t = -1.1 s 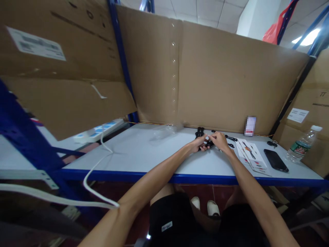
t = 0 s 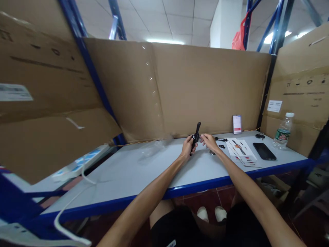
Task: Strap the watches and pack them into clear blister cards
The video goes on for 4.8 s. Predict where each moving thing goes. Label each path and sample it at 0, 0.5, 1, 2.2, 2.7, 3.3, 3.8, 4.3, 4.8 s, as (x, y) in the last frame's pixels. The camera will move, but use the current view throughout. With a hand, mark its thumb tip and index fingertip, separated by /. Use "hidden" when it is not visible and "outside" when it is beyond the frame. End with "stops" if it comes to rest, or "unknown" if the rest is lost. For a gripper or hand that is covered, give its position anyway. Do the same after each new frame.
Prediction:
black smartwatch with strap: (196, 137) (199, 136) (199, 137) (199, 138) (190, 136) (203, 129) (209, 138) stops
left hand: (196, 137)/(195, 138) (199, 139)/(198, 138) (197, 139)/(197, 137) (193, 146)/(196, 137) (188, 139)/(187, 135) (192, 136)/(192, 134) (183, 143)/(181, 137) (187, 146)/(186, 144) (183, 150)/(182, 148)
right hand: (201, 135)/(200, 140) (200, 137)/(200, 140) (202, 136)/(201, 140) (196, 137)/(196, 143) (193, 143)/(195, 148) (202, 134)/(203, 137) (212, 144)/(214, 143) (213, 143)/(212, 142) (219, 135)/(219, 136)

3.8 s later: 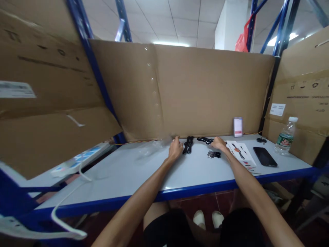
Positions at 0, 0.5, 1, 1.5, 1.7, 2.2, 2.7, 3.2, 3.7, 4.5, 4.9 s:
black smartwatch with strap: (187, 144) (188, 144) (184, 144) (182, 145) (181, 144) (189, 141) (193, 143) (196, 144) (198, 145) stops
left hand: (182, 144)/(180, 138) (186, 148)/(184, 145) (181, 151)/(180, 149) (182, 152)/(181, 150) (182, 150)/(180, 149) (189, 144)/(190, 143) (194, 147)/(194, 146) (195, 144)/(197, 147) (197, 145)/(197, 149) (201, 148)/(198, 151) (201, 146)/(197, 149)
right hand: (211, 147)/(213, 146) (213, 146)/(212, 145) (219, 138)/(218, 139) (208, 151)/(210, 150) (207, 153)/(207, 152) (211, 147)/(210, 146) (213, 160)/(210, 154) (208, 149)/(210, 147) (201, 145)/(204, 147) stops

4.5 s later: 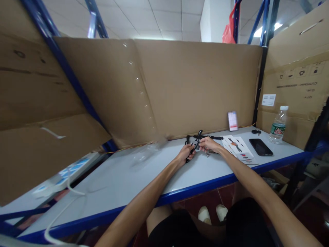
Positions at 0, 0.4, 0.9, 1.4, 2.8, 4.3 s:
small black watch part: (216, 151) (216, 151) (216, 151) (216, 151) (216, 144) hidden
right hand: (198, 145)/(200, 146) (197, 144)/(200, 145) (197, 144)/(200, 146) (212, 144)/(212, 143) (211, 144)/(212, 143) (201, 141)/(200, 142)

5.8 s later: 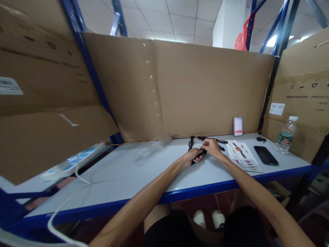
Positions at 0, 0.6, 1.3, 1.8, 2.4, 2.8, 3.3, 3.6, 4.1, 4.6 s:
left hand: (203, 153)/(202, 153) (206, 155)/(203, 152) (207, 156)/(203, 152) (205, 153)/(202, 151) (200, 148)/(200, 150) (198, 146)/(199, 149) stops

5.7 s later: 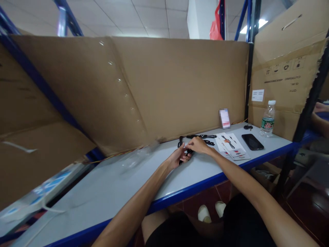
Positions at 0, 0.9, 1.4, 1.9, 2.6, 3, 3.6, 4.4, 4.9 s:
black smartwatch with strap: (187, 152) (188, 150) (188, 151) (188, 152) (188, 152) (188, 152) (187, 150) (186, 142) (187, 139)
left hand: (187, 143)/(188, 149) (187, 143)/(189, 149) (186, 142)/(191, 147) (186, 142)/(191, 148) (187, 142)/(190, 148) (186, 143)/(191, 148) (188, 142)/(188, 147) (184, 139)/(188, 138) (188, 141)/(190, 142)
right hand: (186, 145)/(188, 148) (186, 144)/(186, 145) (192, 146)/(187, 147) (191, 146)/(188, 146) (188, 149)/(190, 146) (186, 147)/(190, 146) (186, 144)/(190, 142) (191, 137)/(193, 138) (187, 141)/(189, 142)

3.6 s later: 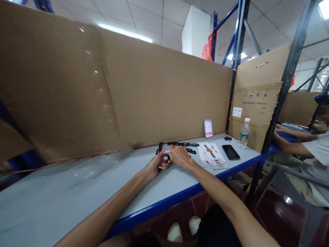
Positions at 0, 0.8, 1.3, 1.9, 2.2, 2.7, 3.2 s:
black smartwatch with strap: (166, 158) (167, 150) (167, 147) (169, 149) (169, 150) (169, 153) (169, 154)
left hand: (168, 150)/(168, 156) (165, 147)/(169, 146) (169, 150)/(170, 150) (169, 150)/(168, 152) (171, 152)/(169, 155) (173, 153)/(168, 157) (173, 153)/(168, 159)
right hand: (166, 153)/(170, 150) (173, 145)/(174, 147) (168, 149)/(169, 150) (171, 144)/(173, 152) (171, 146)/(172, 152) (171, 147)/(172, 154) (171, 148)/(172, 154)

